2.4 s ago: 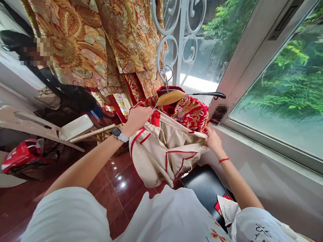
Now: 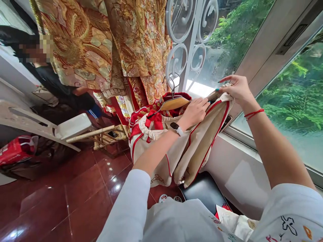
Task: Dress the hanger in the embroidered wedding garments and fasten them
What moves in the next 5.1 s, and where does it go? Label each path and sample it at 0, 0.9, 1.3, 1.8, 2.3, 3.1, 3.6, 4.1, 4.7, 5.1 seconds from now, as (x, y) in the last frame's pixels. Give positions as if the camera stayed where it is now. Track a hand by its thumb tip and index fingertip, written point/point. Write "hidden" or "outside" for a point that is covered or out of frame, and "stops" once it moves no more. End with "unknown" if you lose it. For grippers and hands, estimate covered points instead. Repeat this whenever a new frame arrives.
cream drawstring skirt with red trim: (179, 148) (171, 147) (168, 145) (173, 145) (173, 143) (171, 140) (172, 140) (172, 142) (171, 145) (173, 145)
left hand: (202, 110)/(207, 106) (137, 127)/(131, 127) (117, 93)/(110, 94) (167, 116)/(170, 114) (165, 130)/(164, 124) (175, 167)/(174, 160) (171, 170)/(176, 171) (171, 164)/(173, 163) (164, 158)/(165, 149) (128, 167)/(127, 164)
right hand: (217, 91)/(217, 84) (193, 108)/(182, 101) (193, 111)/(182, 103) (190, 115)/(181, 100) (177, 145)/(176, 137) (177, 164)/(177, 163) (179, 160)/(176, 162) (177, 162)/(174, 167) (175, 158)/(174, 161) (177, 158)/(176, 162)

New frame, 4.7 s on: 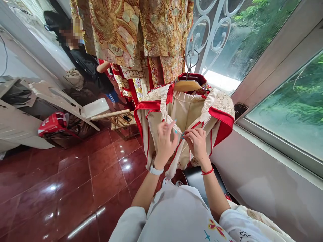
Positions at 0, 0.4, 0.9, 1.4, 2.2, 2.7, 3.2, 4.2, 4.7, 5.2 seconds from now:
cream drawstring skirt with red trim: (182, 122) (183, 123) (183, 124) (180, 126) (180, 122) (180, 119) (181, 125) (180, 128) (179, 125) (176, 127)
left hand: (174, 132)/(176, 125) (143, 136)/(142, 133) (180, 141)/(184, 142) (177, 137)/(180, 142) (150, 95)/(146, 100) (138, 89)/(141, 98) (167, 108)/(174, 102) (172, 96)/(173, 96) (170, 85)/(166, 88) (168, 85)/(166, 87)
right hand: (184, 134)/(183, 138) (185, 136)/(184, 139) (190, 130)/(185, 132) (194, 104)/(190, 106) (219, 108)/(225, 94) (228, 95)/(220, 90) (214, 105)/(217, 86) (166, 105)/(168, 102) (162, 100)/(163, 100) (162, 98)/(163, 103)

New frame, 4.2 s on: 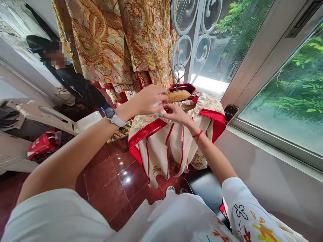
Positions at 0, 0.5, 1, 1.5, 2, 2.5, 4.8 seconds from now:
cream drawstring skirt with red trim: (176, 138) (174, 136) (172, 138) (174, 131) (173, 134) (175, 136) (178, 141)
left hand: (164, 108)/(165, 107) (160, 98)/(157, 100) (159, 97)/(158, 100) (180, 139)/(176, 129) (177, 141)/(180, 140) (180, 171)/(185, 170) (183, 125)/(182, 128)
right hand: (159, 117)/(161, 113) (154, 113)/(156, 112) (154, 111)/(156, 115) (197, 128)/(196, 126) (187, 139)/(186, 132) (173, 136)/(172, 135) unknown

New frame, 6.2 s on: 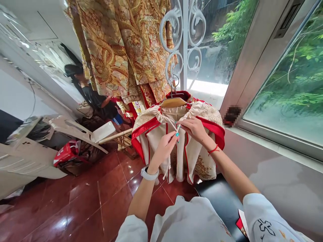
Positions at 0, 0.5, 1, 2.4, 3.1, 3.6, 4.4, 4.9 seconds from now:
left hand: (182, 134)/(177, 143) (163, 129)/(167, 131) unknown
right hand: (179, 126)/(175, 125) (175, 125)/(169, 124) (179, 126)/(174, 127) (185, 120)/(186, 118) (194, 120)/(190, 122) (173, 114)/(174, 118) (188, 110)/(185, 118) (193, 121)/(197, 122)

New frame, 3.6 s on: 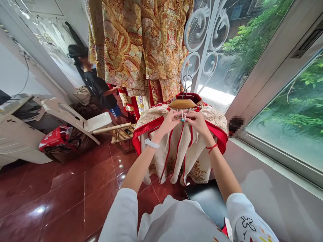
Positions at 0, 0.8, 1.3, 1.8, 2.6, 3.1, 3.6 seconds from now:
left hand: (184, 119)/(187, 114) (175, 119)/(175, 122) (169, 125)/(170, 125) unknown
right hand: (181, 116)/(180, 120) (198, 114)/(192, 122) (201, 126)/(204, 128) (218, 125)/(216, 110) (225, 122)/(222, 109) (219, 119)/(219, 104) (226, 125)/(227, 117)

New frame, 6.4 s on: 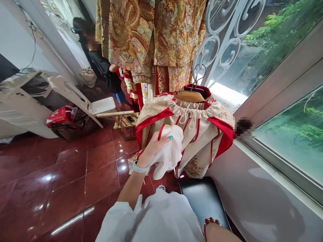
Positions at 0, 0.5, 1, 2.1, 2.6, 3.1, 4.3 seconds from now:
cream and gold embroidered jacket: (164, 153) (166, 157) (167, 173) (163, 174) (103, 167) (110, 117) (145, 116)
left hand: (172, 137)/(168, 135) (152, 142)/(148, 136) (158, 170)/(159, 170) unknown

